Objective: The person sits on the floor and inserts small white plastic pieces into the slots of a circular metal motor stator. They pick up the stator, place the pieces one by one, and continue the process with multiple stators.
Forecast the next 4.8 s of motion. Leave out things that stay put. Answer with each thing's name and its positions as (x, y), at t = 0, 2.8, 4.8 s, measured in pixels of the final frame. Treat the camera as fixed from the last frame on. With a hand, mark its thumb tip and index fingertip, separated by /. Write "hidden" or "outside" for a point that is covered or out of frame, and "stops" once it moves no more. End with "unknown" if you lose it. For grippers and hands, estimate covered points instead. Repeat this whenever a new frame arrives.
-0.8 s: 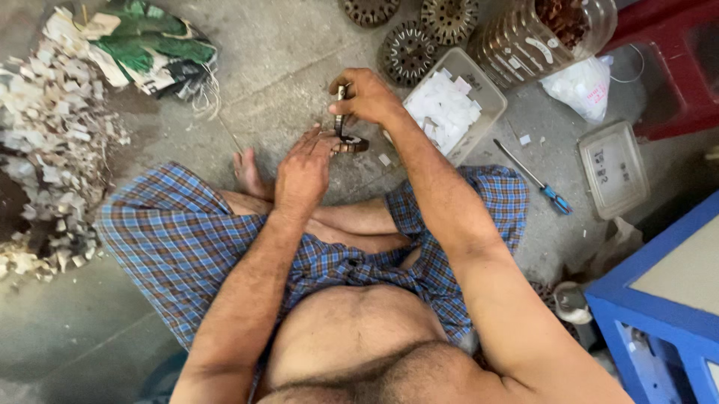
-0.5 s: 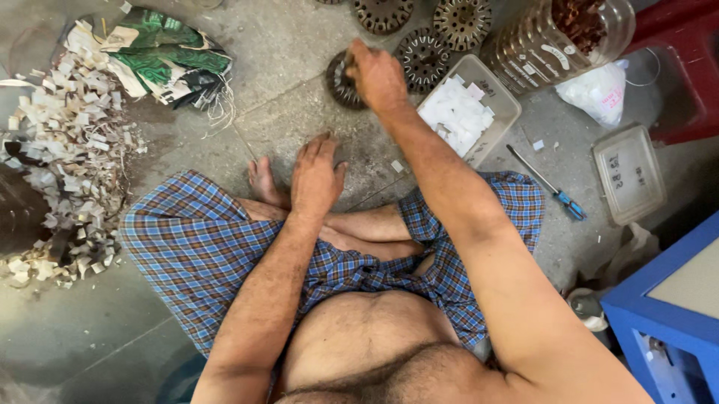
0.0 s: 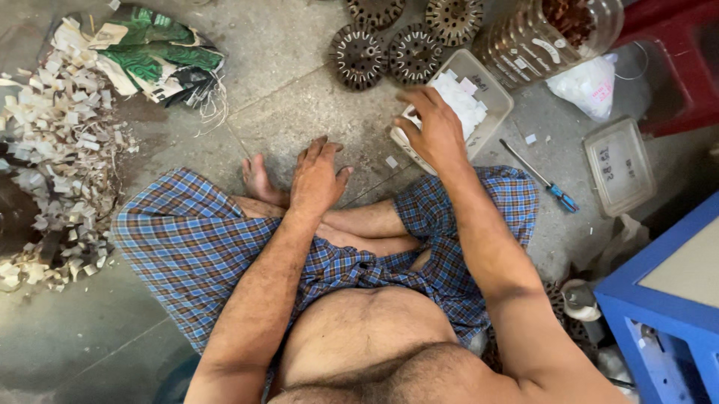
left hand: (349, 171)/(339, 144) (359, 174)/(341, 142) (351, 176)/(349, 156)
right hand: (394, 122)/(398, 93) outside unknown

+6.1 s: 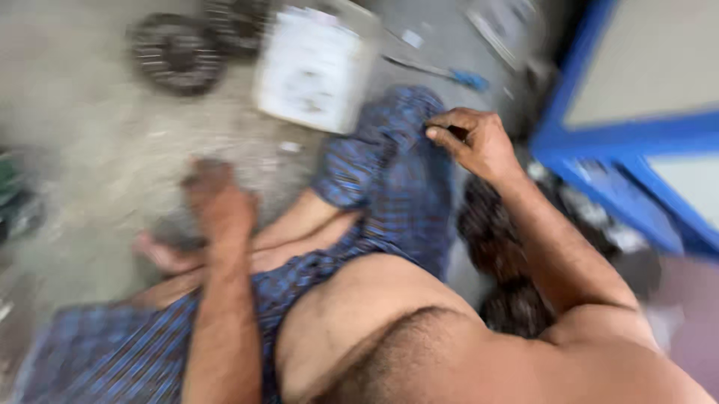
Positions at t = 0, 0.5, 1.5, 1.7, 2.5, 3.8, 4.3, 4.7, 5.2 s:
round slotted metal stator with shaft: hidden (551, 217) (526, 211) (562, 184) (282, 171) (235, 148) (231, 147) (226, 147) (228, 156)
left hand: (247, 190)/(229, 168) (270, 205)/(251, 184) (247, 213)/(228, 192) (263, 199)/(247, 182) (266, 183)/(240, 172) (227, 162)/(213, 156) (240, 171)/(237, 165) (249, 175)/(244, 170) (224, 165)/(215, 166)
right hand: (428, 136)/(430, 124) (532, 228)/(548, 213) (548, 225)/(533, 234) (581, 215)/(560, 224) (310, 68)/(313, 58) (288, 91)/(289, 87) (255, 169)/(241, 151) (256, 169)/(259, 164) (241, 162)/(235, 147)

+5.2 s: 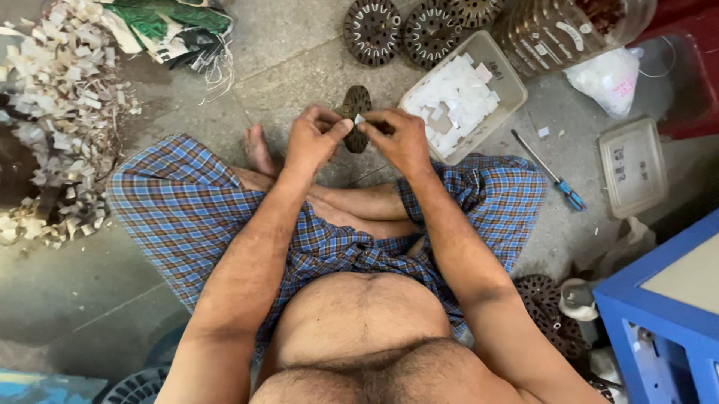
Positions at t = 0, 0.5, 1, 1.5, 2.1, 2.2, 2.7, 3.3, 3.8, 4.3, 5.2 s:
round slotted metal stator with shaft: (356, 117) (357, 119) (356, 118) (355, 121) (360, 122) (359, 124) (358, 121) (363, 110) (359, 104) (359, 100) (358, 114)
small white plastic piece: (358, 120) (354, 119) (351, 119) (352, 122) (353, 119) (353, 122) (352, 125) (359, 110) (356, 100) (355, 92) (358, 98)
small white plastic piece: hidden hidden hidden hidden hidden hidden (434, 114) (362, 124) (360, 127) (361, 130) (357, 112)
left hand: (349, 122)/(340, 119) (348, 125)/(342, 118) (347, 127)/(342, 111) (347, 129)/(340, 114) (348, 131)/(340, 110) (349, 131)/(341, 111) (348, 130)/(342, 113) (355, 116)/(357, 114) (358, 132)/(357, 121) (356, 125)/(347, 123) (348, 124)/(343, 107)
right hand: (361, 127)/(364, 114) (359, 118)/(360, 109) (357, 119)/(360, 111) (355, 121)/(358, 112) (386, 118)/(384, 109) (425, 103)/(426, 94) (430, 123)/(433, 111) (364, 127)/(366, 119) (366, 130)/(366, 123) (362, 137)/(365, 122) (358, 116)/(359, 104)

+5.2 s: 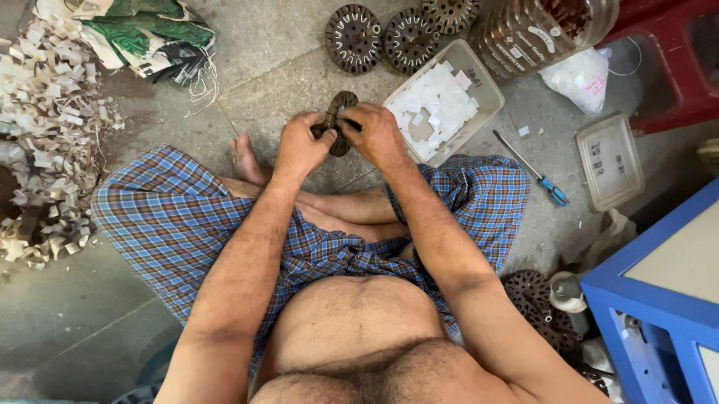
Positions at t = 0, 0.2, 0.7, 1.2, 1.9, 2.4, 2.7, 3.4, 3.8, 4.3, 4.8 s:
small white plastic piece: hidden hidden hidden hidden (351, 129) (351, 137) (341, 140) (341, 115) (339, 116) hidden hidden
small white plastic piece: hidden hidden hidden hidden hidden hidden hidden hidden hidden (410, 124) (387, 127)
left hand: (332, 133)/(326, 117) (333, 131)/(326, 115) (337, 131)/(331, 115) (338, 126)/(331, 106) (345, 131)/(348, 130) (348, 142)/(346, 135) (340, 135)/(332, 134) (340, 134)/(333, 117) (338, 134)/(329, 114) (340, 135)/(325, 100) (339, 123)/(324, 112)
right hand: (341, 125)/(341, 113) (342, 127)/(349, 106) (343, 121)/(344, 112) (402, 133)/(403, 127) (359, 135)/(358, 125) (356, 140)/(360, 140) (346, 152)/(345, 134) (346, 117)/(347, 107) (343, 118)/(347, 109) (400, 127)/(406, 115) (400, 110)/(407, 106)

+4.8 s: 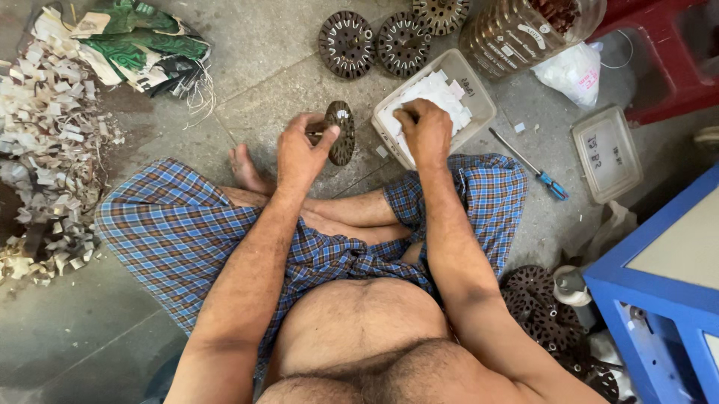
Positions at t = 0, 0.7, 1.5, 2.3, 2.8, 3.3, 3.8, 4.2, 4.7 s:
small white plastic piece: (383, 131) (343, 137) (340, 140) (336, 135) hidden hidden hidden hidden hidden
small white plastic piece: hidden hidden hidden hidden hidden hidden (360, 132) (337, 142) (337, 150)
left hand: (335, 129)/(320, 119) (338, 143)/(337, 136) (333, 151)/(321, 136) (332, 155)/(324, 133) (334, 158)/(322, 130) (332, 144)/(324, 127) (329, 134)/(331, 134) (331, 144)/(333, 137) (333, 146)/(330, 145)
right hand: (395, 114)/(402, 110) (349, 142)/(346, 134) (342, 146)/(345, 133) (338, 145)/(341, 127) (384, 114)/(386, 105) (396, 130)/(404, 122) (361, 134)/(358, 127) (348, 150)/(340, 135) (340, 156)/(337, 143)

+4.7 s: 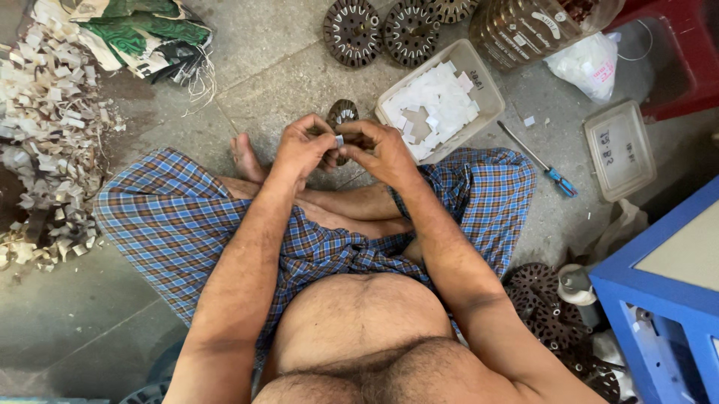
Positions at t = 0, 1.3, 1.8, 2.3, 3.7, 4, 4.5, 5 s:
left hand: (335, 136)/(332, 135) (333, 142)/(325, 128) (334, 135)/(320, 112) (327, 117)/(323, 120) (333, 133)/(327, 134) (334, 142)/(319, 125) (333, 147)/(325, 129) (334, 149)/(327, 130)
right hand: (343, 147)/(340, 133) (336, 131)/(337, 123) (403, 129)/(398, 123) (393, 106)/(395, 93) (339, 153)/(337, 132) (342, 139)/(343, 127) (339, 143)/(338, 130) (336, 133)/(339, 127)

